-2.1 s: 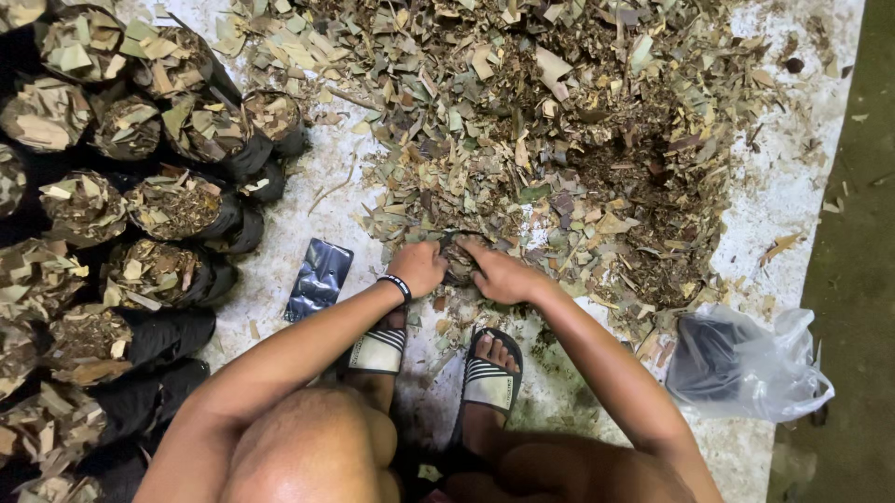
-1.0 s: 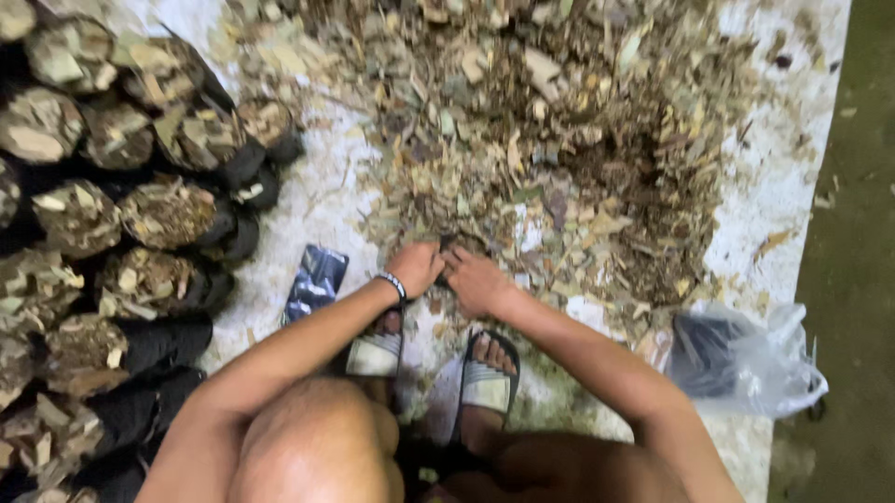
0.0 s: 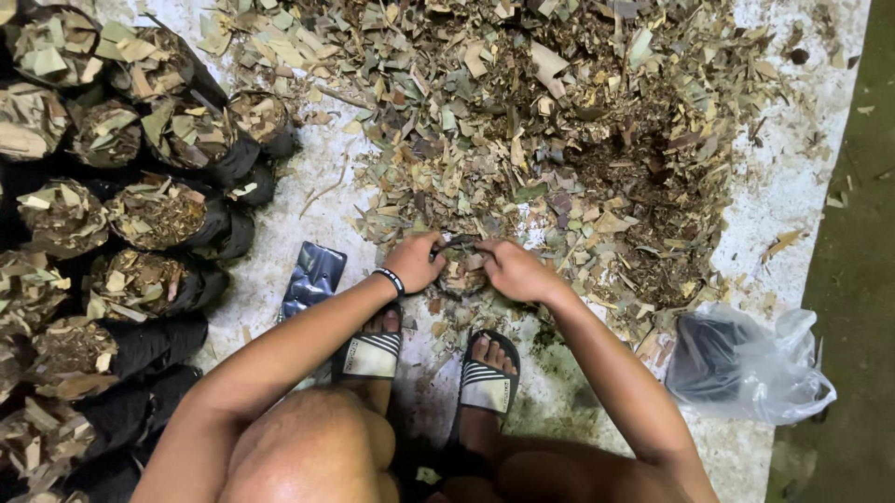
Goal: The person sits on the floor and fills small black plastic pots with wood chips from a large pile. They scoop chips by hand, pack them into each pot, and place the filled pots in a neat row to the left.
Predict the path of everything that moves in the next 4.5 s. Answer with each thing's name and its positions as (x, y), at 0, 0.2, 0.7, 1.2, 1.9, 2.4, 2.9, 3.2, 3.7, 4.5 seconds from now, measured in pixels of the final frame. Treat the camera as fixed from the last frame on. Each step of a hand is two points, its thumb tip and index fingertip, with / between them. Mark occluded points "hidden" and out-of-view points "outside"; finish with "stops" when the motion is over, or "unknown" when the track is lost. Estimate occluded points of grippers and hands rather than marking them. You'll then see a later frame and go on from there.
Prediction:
left hand: (441, 259)/(438, 245) (444, 255)/(433, 251) (448, 250)/(443, 251) (449, 256)/(434, 248) (441, 246)/(437, 238) (441, 253)/(442, 250) (428, 242)/(427, 237) (438, 262)/(433, 248) (438, 268)/(433, 254) (434, 248)/(436, 242)
right hand: (490, 260)/(480, 249) (486, 286)/(471, 251) (451, 308)/(457, 252) (450, 296)/(456, 242) (464, 292)/(467, 256) (441, 317)/(453, 258) (441, 287)/(463, 244) (457, 285)/(463, 259) (452, 299)/(447, 261) (441, 310)/(437, 268)

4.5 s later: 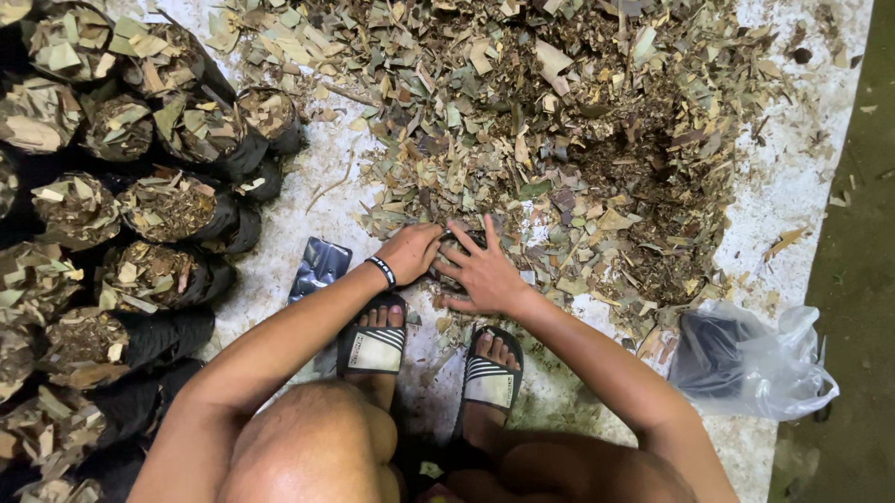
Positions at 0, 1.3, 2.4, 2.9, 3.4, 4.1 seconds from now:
left hand: (437, 243)/(438, 236) (445, 252)/(454, 236) (446, 258)/(458, 234) (448, 259)/(459, 231) stops
right hand: (444, 305)/(439, 263) (469, 294)/(459, 267) (520, 232)/(530, 190) (505, 252)/(488, 205) (507, 237)/(506, 212) (458, 307)/(457, 256)

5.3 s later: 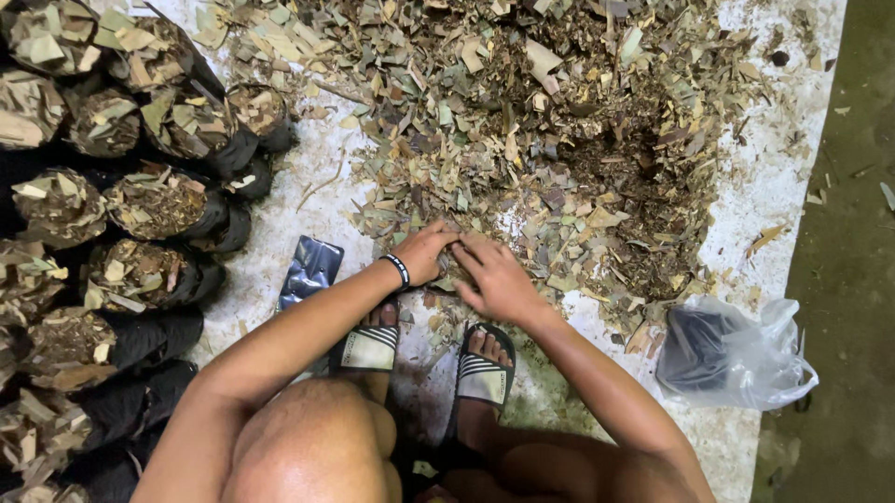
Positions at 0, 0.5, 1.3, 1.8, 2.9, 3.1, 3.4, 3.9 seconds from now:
left hand: (432, 265)/(458, 237) (438, 262)/(458, 234) (435, 251)/(419, 254) (436, 248)/(430, 248) (443, 264)/(440, 231) (442, 266)/(431, 237) (435, 248)/(430, 245) (443, 244)/(441, 245)
right hand: (459, 283)/(459, 246) (454, 307)/(444, 267) (469, 271)/(459, 239) (457, 300)/(438, 252) (478, 259)/(458, 242) (472, 262)/(461, 246) (474, 283)/(447, 249) (465, 300)/(448, 260)

